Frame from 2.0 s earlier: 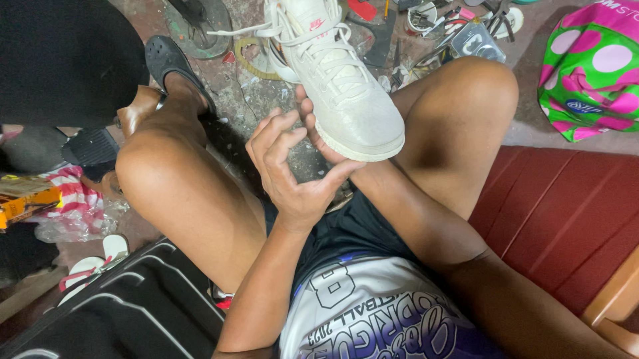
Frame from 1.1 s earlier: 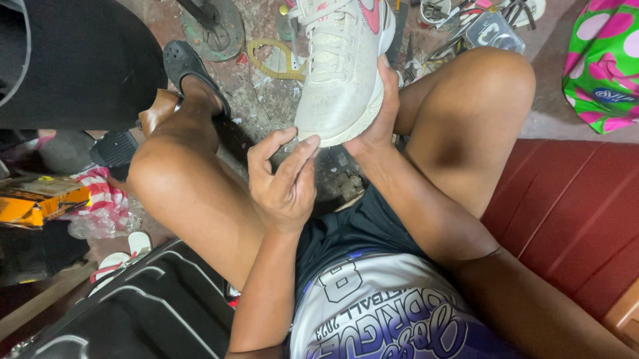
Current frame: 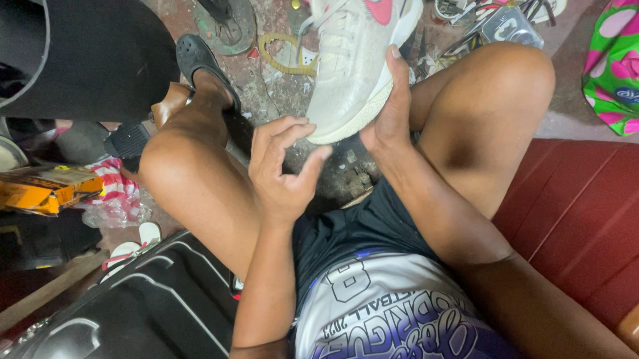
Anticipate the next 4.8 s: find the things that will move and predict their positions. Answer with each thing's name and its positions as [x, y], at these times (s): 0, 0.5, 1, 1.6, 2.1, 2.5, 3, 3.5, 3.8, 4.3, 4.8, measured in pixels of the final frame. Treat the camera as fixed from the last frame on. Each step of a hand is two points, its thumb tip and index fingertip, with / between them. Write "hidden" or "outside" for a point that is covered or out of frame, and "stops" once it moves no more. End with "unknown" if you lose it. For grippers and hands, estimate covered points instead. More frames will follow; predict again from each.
white sneaker with pink logo: [357, 58] [291, 54] [348, 149] [343, 129] [340, 125] [334, 123] [332, 127] [336, 130] stops
small folded piece of red sandpaper: hidden hidden hidden [451, 73] [404, 97] [382, 130] [377, 130] [361, 128] [360, 131] [389, 119] [410, 100]
left hand: [329, 148]/[310, 125] [354, 175]/[396, 123] [373, 184]/[371, 127] [364, 157]/[352, 100] [370, 142]/[364, 98] [362, 135]/[358, 95] [368, 139]/[361, 99] [372, 143]/[369, 99] stops
right hand: [399, 51]/[363, 32] [322, 111]/[298, 53] [319, 107]/[315, 82] [453, 78]/[440, 75] [406, 103]/[398, 87] [386, 130]/[393, 121] [379, 133]/[395, 120] [363, 133]/[382, 120] [361, 140]/[377, 120] [381, 127]/[393, 112] [424, 98]/[411, 90]

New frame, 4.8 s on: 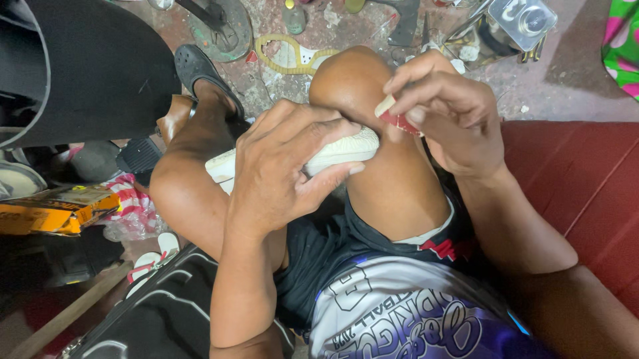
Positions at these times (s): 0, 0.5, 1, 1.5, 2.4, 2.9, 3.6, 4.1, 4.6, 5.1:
small folded piece of red sandpaper: [397, 118] [387, 135] [377, 151] [363, 152] [362, 152] [380, 146] [360, 155] [348, 157] [350, 154] [370, 153]
right hand: [411, 114]/[397, 108] [388, 140]/[389, 128] [376, 150]/[376, 145] [357, 153]/[371, 146] [356, 159]/[369, 148] [377, 151]/[388, 143] [355, 159]/[375, 152] [352, 163]/[368, 154] [351, 161]/[365, 152] [362, 152]/[373, 145]

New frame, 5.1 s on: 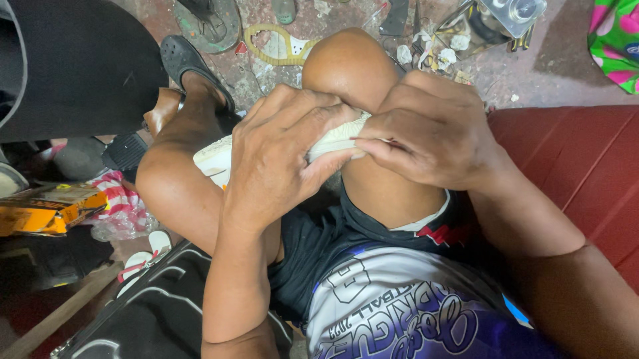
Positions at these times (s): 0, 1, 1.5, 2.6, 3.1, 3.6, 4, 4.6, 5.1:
white sneaker with pink logo: [323, 145] [322, 143] [322, 140] [308, 153] [309, 155] [310, 155] [308, 155] [303, 160] [281, 157]
small folded piece of red sandpaper: [367, 140] [367, 139] [372, 138] hidden hidden [350, 144] hidden hidden hidden
left hand: [359, 155]/[349, 110] [358, 156]/[346, 111] [356, 155]/[346, 110] [343, 159]/[330, 118] [344, 162]/[331, 122] [345, 161]/[330, 124] [342, 162]/[332, 122] [333, 167]/[324, 118] [320, 167]/[298, 121]
right hand: [359, 139]/[371, 131] [358, 140]/[373, 131] [358, 137]/[373, 127] [340, 157]/[342, 145] [341, 160]/[347, 150] [336, 145]/[345, 136] [333, 157]/[338, 151] [320, 163]/[325, 153] [325, 165]/[328, 160]

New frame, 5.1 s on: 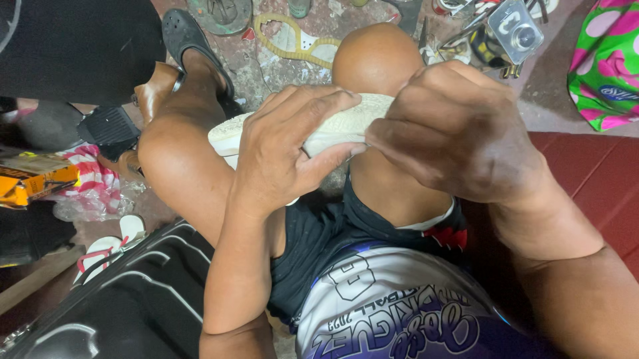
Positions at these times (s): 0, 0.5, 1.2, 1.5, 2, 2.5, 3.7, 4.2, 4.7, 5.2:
white sneaker with pink logo: [324, 132] [323, 136] [325, 133] [326, 131] [325, 132] [343, 124] [351, 153] [346, 167] [340, 173] [346, 190]
small folded piece of red sandpaper: hidden hidden hidden [392, 132] [415, 126] [440, 74] [409, 112] [396, 131] [383, 137] [399, 113]
left hand: [361, 147]/[349, 97] [356, 143]/[353, 94] [360, 146]/[355, 95] [358, 149]/[353, 96] [361, 147]/[350, 95] [364, 141]/[363, 93] [352, 151]/[340, 105] [328, 143]/[321, 110] [336, 151]/[330, 121] [338, 143]/[346, 123]
right hand: [371, 143]/[379, 136] [366, 151]/[361, 141] [361, 143]/[378, 138] [381, 133]/[391, 120] [398, 127]/[408, 119] [440, 80]/[429, 60] [375, 153]/[375, 99] [351, 149]/[356, 107] [356, 146]/[358, 122] [392, 119]/[386, 112]

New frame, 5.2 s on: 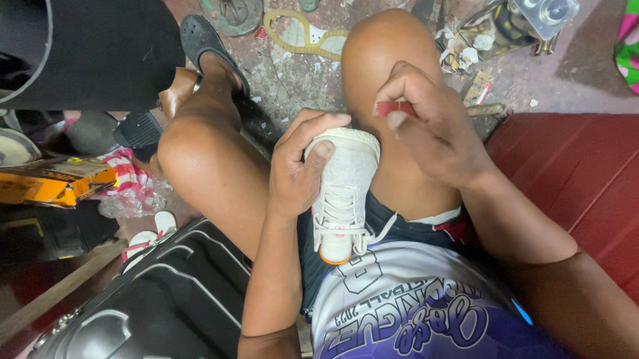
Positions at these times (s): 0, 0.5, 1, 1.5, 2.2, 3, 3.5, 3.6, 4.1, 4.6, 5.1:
small folded piece of red sandpaper: [393, 108] [379, 140] [378, 141] [378, 143] [376, 142] [359, 138] [368, 142] [370, 143] [379, 147] [364, 140] [372, 142]
left hand: [331, 143]/[341, 120] [355, 151]/[345, 125] [355, 151]/[345, 125] [357, 152]/[348, 127] [357, 151]/[347, 125] [356, 150]/[346, 124] [358, 150]/[346, 124] [357, 149]/[345, 123] [356, 151]/[347, 125] [362, 151]/[351, 124] [362, 149]/[351, 122]
right hand: [387, 114]/[380, 108] [380, 145]/[379, 134] [366, 146]/[369, 135] [362, 144]/[369, 133] [364, 142]/[369, 131] [360, 141]/[368, 133] [352, 137]/[360, 129] [356, 139]/[363, 131] [367, 149]/[375, 139] [366, 140]/[372, 134] [366, 140]/[372, 134]

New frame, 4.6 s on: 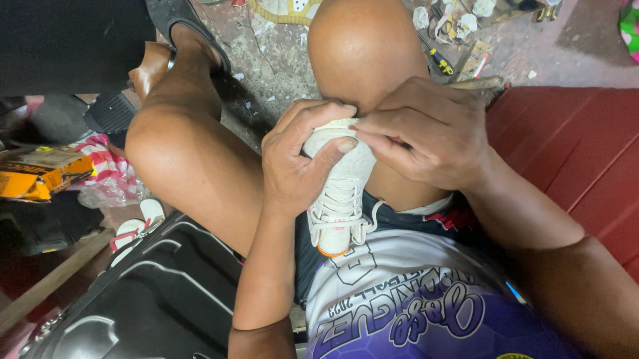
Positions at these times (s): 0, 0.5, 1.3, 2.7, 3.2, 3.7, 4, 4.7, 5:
white sneaker with pink logo: [338, 185] [340, 186] [340, 189] [342, 188] [351, 193] stops
small folded piece of red sandpaper: [356, 129] [365, 130] [379, 133] hidden hidden hidden hidden hidden hidden
left hand: [355, 140]/[342, 110] [355, 138]/[342, 108] [353, 141]/[340, 110] [356, 141]/[341, 110] [371, 147]/[358, 111] [376, 139]/[364, 106] [375, 140]/[362, 107] [371, 138]/[358, 105] [375, 141]/[360, 111]
right hand: [359, 128]/[366, 122] [358, 127]/[365, 122] [365, 134]/[371, 123] [373, 130]/[372, 114] [399, 137]/[383, 122] [391, 147]/[402, 123] [394, 126]/[399, 119] [392, 137]/[397, 125] [383, 125]/[390, 116]

